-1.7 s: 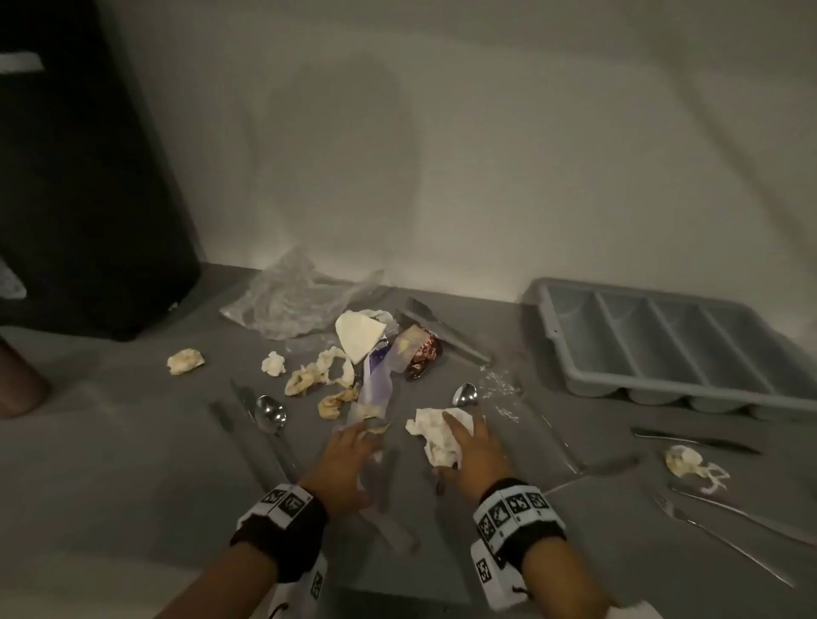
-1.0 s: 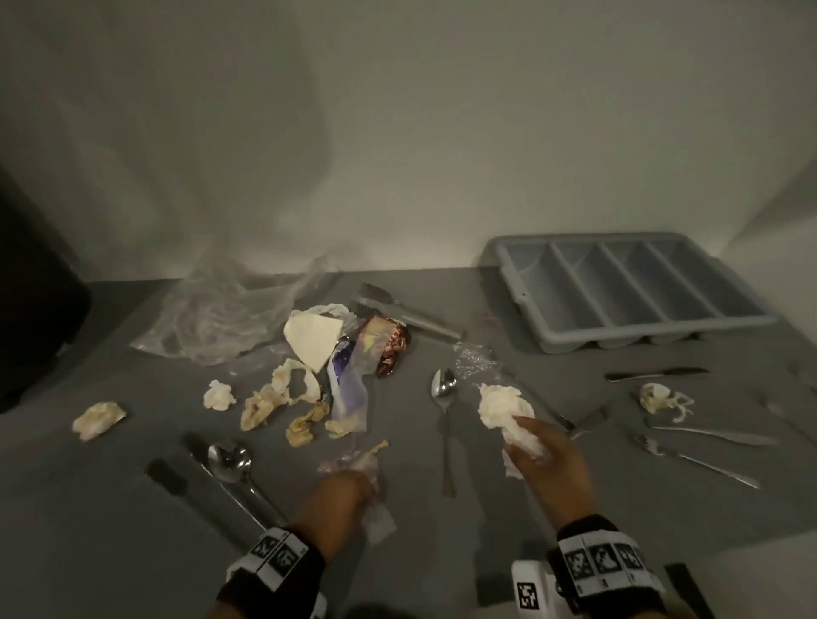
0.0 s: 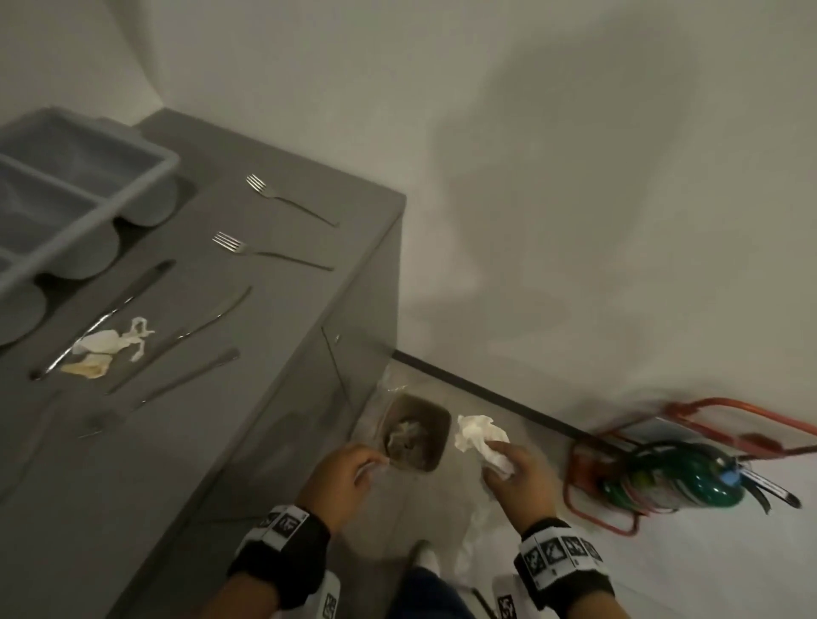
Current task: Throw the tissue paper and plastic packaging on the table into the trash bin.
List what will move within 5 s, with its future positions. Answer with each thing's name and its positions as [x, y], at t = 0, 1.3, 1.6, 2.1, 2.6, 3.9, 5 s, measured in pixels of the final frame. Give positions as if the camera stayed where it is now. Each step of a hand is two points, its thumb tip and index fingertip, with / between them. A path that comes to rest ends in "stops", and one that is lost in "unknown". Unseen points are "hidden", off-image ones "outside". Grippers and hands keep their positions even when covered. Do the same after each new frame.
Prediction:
crumpled white tissue: [480, 438] hidden [410, 441] stops
red foil wrapper with translucent plastic: outside outside outside outside outside outside [260, 355]
small clear plastic film: outside outside outside outside outside outside [470, 404]

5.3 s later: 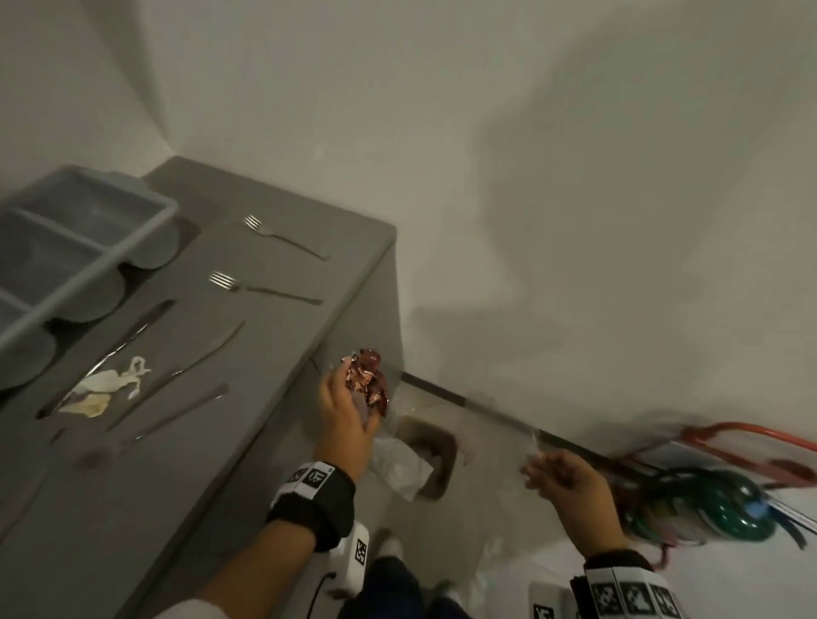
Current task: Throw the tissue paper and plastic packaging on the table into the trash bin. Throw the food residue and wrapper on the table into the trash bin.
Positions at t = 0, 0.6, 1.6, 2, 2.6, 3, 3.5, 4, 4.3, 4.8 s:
red foil wrapper with translucent plastic: [365, 382] [428, 394] [430, 469] [430, 469] hidden hidden hidden hidden hidden hidden
small clear plastic film: [534, 449] [511, 433] hidden hidden hidden hidden hidden hidden hidden hidden
left hand: [380, 413]/[347, 363] [436, 407]/[428, 376] unknown
right hand: [527, 473]/[528, 466] [507, 445]/[508, 440] unknown

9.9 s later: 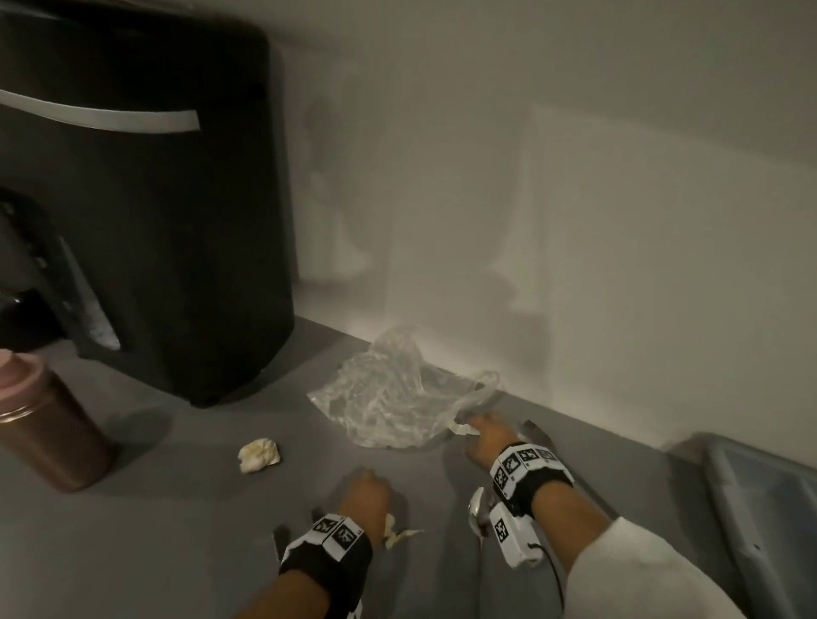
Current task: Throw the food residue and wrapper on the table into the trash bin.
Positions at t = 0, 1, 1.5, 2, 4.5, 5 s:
yellowish food scraps: [393, 531] [280, 473] [277, 437] outside hidden hidden
pale lump of food residue: [258, 454] [270, 467] [276, 432] outside hidden hidden
clear plastic bag: [396, 396] [377, 392] [391, 387] outside hidden outside
twisted white tissue strip: [463, 429] [375, 424] [421, 436] outside hidden outside
left hand: [382, 508]/[375, 490] [274, 473]/[278, 457] [281, 448]/[286, 422] outside unknown
right hand: [465, 448]/[461, 424] [388, 430]/[380, 406] [429, 423]/[421, 424] outside unknown

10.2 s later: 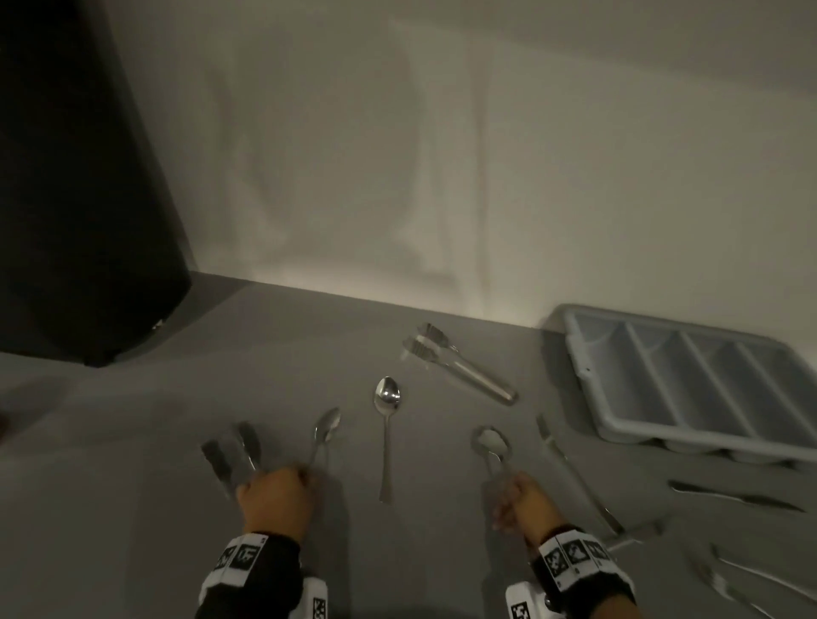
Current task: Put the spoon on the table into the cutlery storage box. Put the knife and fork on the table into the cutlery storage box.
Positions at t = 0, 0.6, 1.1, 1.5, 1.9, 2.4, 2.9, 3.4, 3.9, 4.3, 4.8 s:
metal spoon: [319, 443] [591, 364] [576, 384] [596, 376] [597, 367] stops
metal spoon: [497, 459] [732, 457] [786, 457] [671, 365] [600, 372] [596, 367] stops
metal spoon: [387, 431] [387, 431] [387, 431] [387, 431] [387, 431] [388, 425] [391, 418] [532, 376] [607, 372] [612, 372] [614, 370]
metal fork: [577, 472] [577, 472] [577, 472] [577, 472] [577, 472] [577, 472] [567, 443] [779, 430] outside [792, 400] [730, 395]
left hand: [313, 469]/[311, 477] [628, 405]/[636, 384] [646, 408]/[631, 412] [648, 408]/[669, 396] [526, 487]/[557, 485] [414, 481]/[400, 463] [401, 452]/[397, 460] [558, 417]/[564, 430] [647, 387]/[632, 396] [652, 393]/[645, 409] [655, 392]/[644, 409]
right hand: [513, 492]/[502, 499] [752, 501]/[757, 507] [810, 496]/outside [704, 397]/[684, 385] [608, 403]/[603, 398] [599, 451]/[609, 453] [609, 472]/[599, 471] [809, 467]/[806, 467] outside outside/[811, 413] [767, 419]/[749, 407]

